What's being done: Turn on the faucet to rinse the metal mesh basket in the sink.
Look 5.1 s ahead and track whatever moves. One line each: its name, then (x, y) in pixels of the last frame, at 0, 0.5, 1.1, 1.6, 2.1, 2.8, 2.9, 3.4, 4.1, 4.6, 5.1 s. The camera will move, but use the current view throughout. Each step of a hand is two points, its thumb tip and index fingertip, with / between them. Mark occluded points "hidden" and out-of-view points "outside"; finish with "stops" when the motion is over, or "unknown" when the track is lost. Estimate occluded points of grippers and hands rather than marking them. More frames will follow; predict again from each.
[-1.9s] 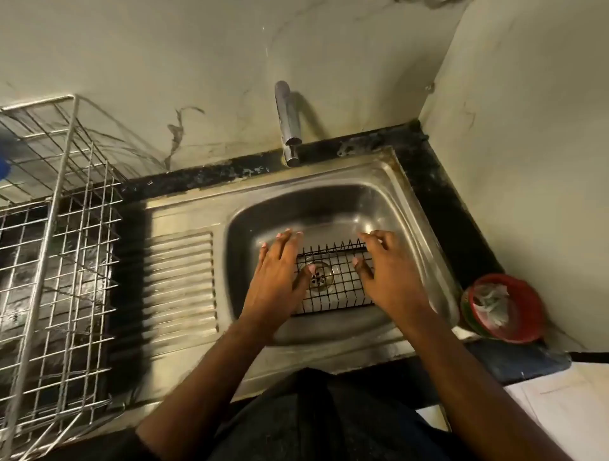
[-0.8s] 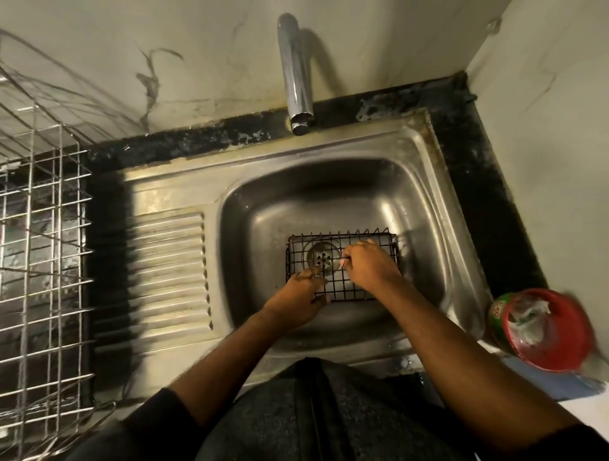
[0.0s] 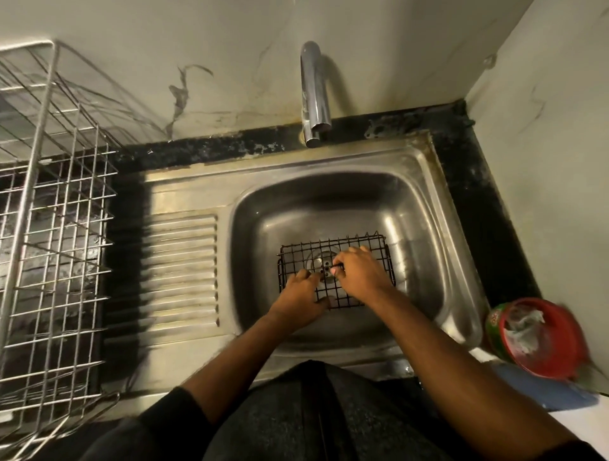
black wire mesh basket: (334, 272) (332, 270) (316, 248) (309, 244) (304, 234) (275, 244) (270, 244) (285, 249) (331, 215) (336, 231) (311, 242)
left hand: (334, 298)/(321, 274) (332, 294)/(322, 274) (322, 280)/(305, 251) (321, 275)/(301, 245) (320, 265)/(295, 238) (298, 265)/(273, 241) (296, 263)/(271, 244) (304, 257)/(275, 251) (311, 237)/(304, 233) (335, 213)/(315, 198) (304, 216)/(303, 219)
right hand: (331, 267)/(334, 260) (333, 268)/(334, 258) (320, 161)/(323, 144) (307, 140)/(304, 142) (311, 147)/(299, 153) (259, 235)/(245, 198) (277, 203)/(273, 166) (310, 142)/(296, 145) (336, 218)/(367, 196) (345, 246)/(348, 205) (340, 216)/(340, 177)

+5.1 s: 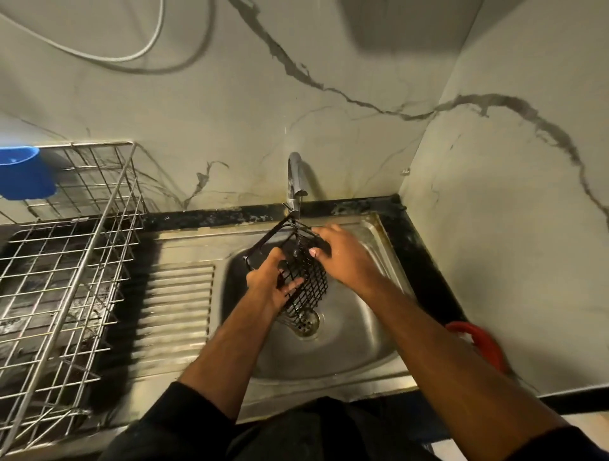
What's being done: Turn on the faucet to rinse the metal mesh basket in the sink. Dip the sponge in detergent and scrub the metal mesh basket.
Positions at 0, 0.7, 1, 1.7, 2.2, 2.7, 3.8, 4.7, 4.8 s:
black wire mesh basket: (293, 269) (279, 273) (312, 270) (367, 288) (382, 306) (391, 314) (388, 311) stops
pale green sponge: (461, 342) (461, 342) (461, 342) (461, 342) (461, 342) (454, 348) (461, 344) (490, 339) (482, 341)
left hand: (289, 253)/(287, 258) (254, 261)/(262, 264) (287, 256)/(290, 263) (371, 267)/(356, 275) (425, 296)/(409, 293) (448, 319)/(431, 309) (446, 312)/(428, 302) (454, 314)/(439, 306) (453, 315)/(436, 306)
right hand: (313, 249)/(313, 225) (300, 203)/(299, 203) (330, 229)/(332, 236) (413, 291)/(412, 287) (484, 343)/(475, 326) (462, 355)/(462, 340) (469, 338)/(465, 330) (474, 339)/(488, 330) (470, 348)/(485, 331)

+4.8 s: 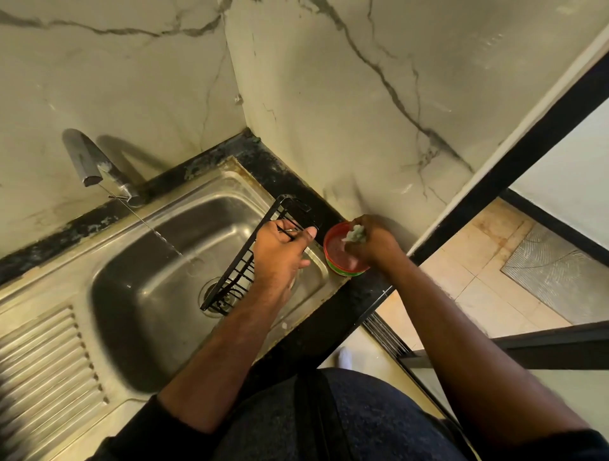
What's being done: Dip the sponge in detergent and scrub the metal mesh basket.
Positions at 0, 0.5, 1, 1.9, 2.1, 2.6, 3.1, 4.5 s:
black wire mesh basket: (255, 256) (255, 255) (255, 254) (254, 254) (250, 253) (223, 244) (182, 248) (138, 262)
pale green sponge: (355, 234) (351, 238) (348, 238) (340, 236) (342, 229) (218, 205) (175, 190) (111, 224)
left hand: (312, 228)/(297, 228) (311, 228)/(295, 227) (311, 226)/(295, 227) (309, 226)/(293, 229) (301, 220)/(285, 229) (205, 199)/(229, 213) (114, 222)/(134, 227) (100, 228)/(130, 220)
right hand: (345, 247)/(353, 224) (351, 251)/(352, 227) (346, 227)/(343, 227) (342, 233)/(344, 229) (349, 233)/(340, 216) (239, 218)/(215, 202) (204, 193)/(178, 190) (154, 221)/(106, 217)

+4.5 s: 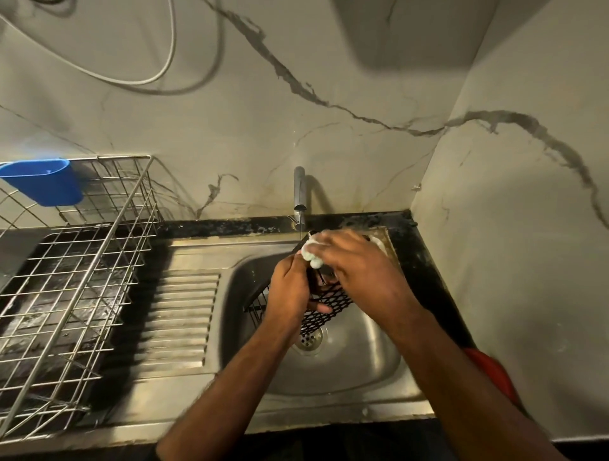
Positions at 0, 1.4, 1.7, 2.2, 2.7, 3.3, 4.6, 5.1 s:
black wire mesh basket: (309, 285) (341, 298) (333, 308) (336, 313) (314, 294) (294, 294) (287, 287) (296, 290)
pale green sponge: (313, 251) (351, 226) (362, 213) (349, 238) (323, 266) (319, 296) (290, 279) (281, 229)
left hand: (302, 248)/(322, 253) (332, 254)/(329, 279) (329, 261)/(337, 273) (318, 249)/(333, 256) (273, 244)/(293, 250) (239, 257)/(254, 253) (222, 254)/(252, 249) (237, 241)/(255, 246)
right hand: (335, 262)/(310, 243) (335, 213)/(337, 221) (356, 200)/(355, 205) (337, 276)/(318, 234) (327, 294)/(303, 255) (328, 306)/(310, 306) (300, 285)/(286, 283) (302, 231)/(278, 220)

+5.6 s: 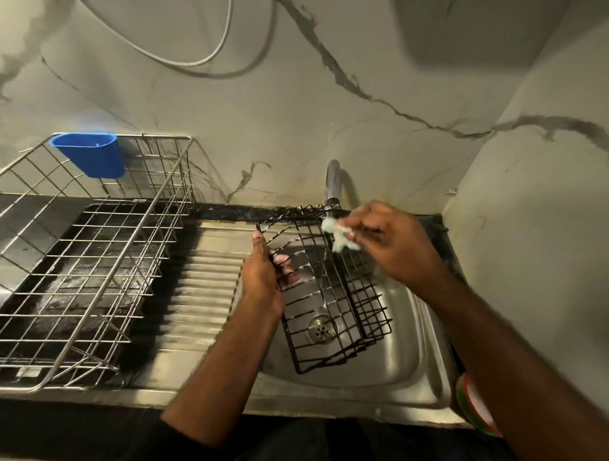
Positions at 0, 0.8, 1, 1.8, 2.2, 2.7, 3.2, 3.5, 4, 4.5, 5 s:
black wire mesh basket: (324, 287) (322, 285) (323, 283) (318, 273) (320, 277) (303, 267) (300, 265) (298, 265) (294, 276) (280, 276) (305, 288)
pale green sponge: (340, 235) (310, 248) (326, 237) (353, 230) (349, 234) (359, 239) (358, 247) (385, 264) (309, 269) (326, 297) (306, 273)
left hand: (260, 232)/(284, 245) (259, 230)/(281, 251) (252, 230)/(275, 251) (238, 233)/(260, 247) (237, 235)/(257, 256) (218, 245)/(238, 260) (216, 240)/(237, 255) (213, 244)/(235, 254) (228, 239)/(257, 248) (221, 239)/(246, 246) (255, 232)/(279, 248)
right hand: (349, 232)/(340, 221) (313, 268)/(299, 254) (336, 250)/(322, 239) (364, 240)/(349, 230) (367, 234)/(353, 226) (375, 250)/(357, 242) (375, 258)/(354, 253) (388, 260)/(378, 253) (329, 276)/(302, 255) (338, 306)/(325, 308) (313, 273)/(296, 267)

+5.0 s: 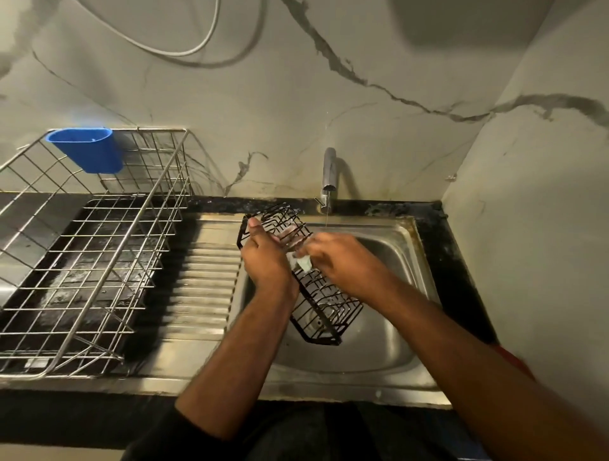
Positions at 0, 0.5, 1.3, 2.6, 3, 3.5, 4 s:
black wire mesh basket: (303, 275) (284, 265) (330, 250) (331, 266) (321, 254) (302, 263) (308, 257)
pale green sponge: (303, 260) (354, 249) (356, 216) (344, 215) (335, 250) (348, 248) (353, 252)
left hand: (251, 221)/(275, 236) (209, 227)/(235, 233) (276, 207)/(317, 223) (318, 215)/(327, 239) (298, 204)/(309, 232) (257, 218)/(278, 227) (256, 238)/(267, 237)
right hand: (310, 260)/(293, 255) (368, 259)/(356, 249) (358, 220)/(349, 216) (358, 253)/(343, 226) (356, 267)/(329, 254) (369, 241)/(348, 227) (366, 265)/(351, 248)

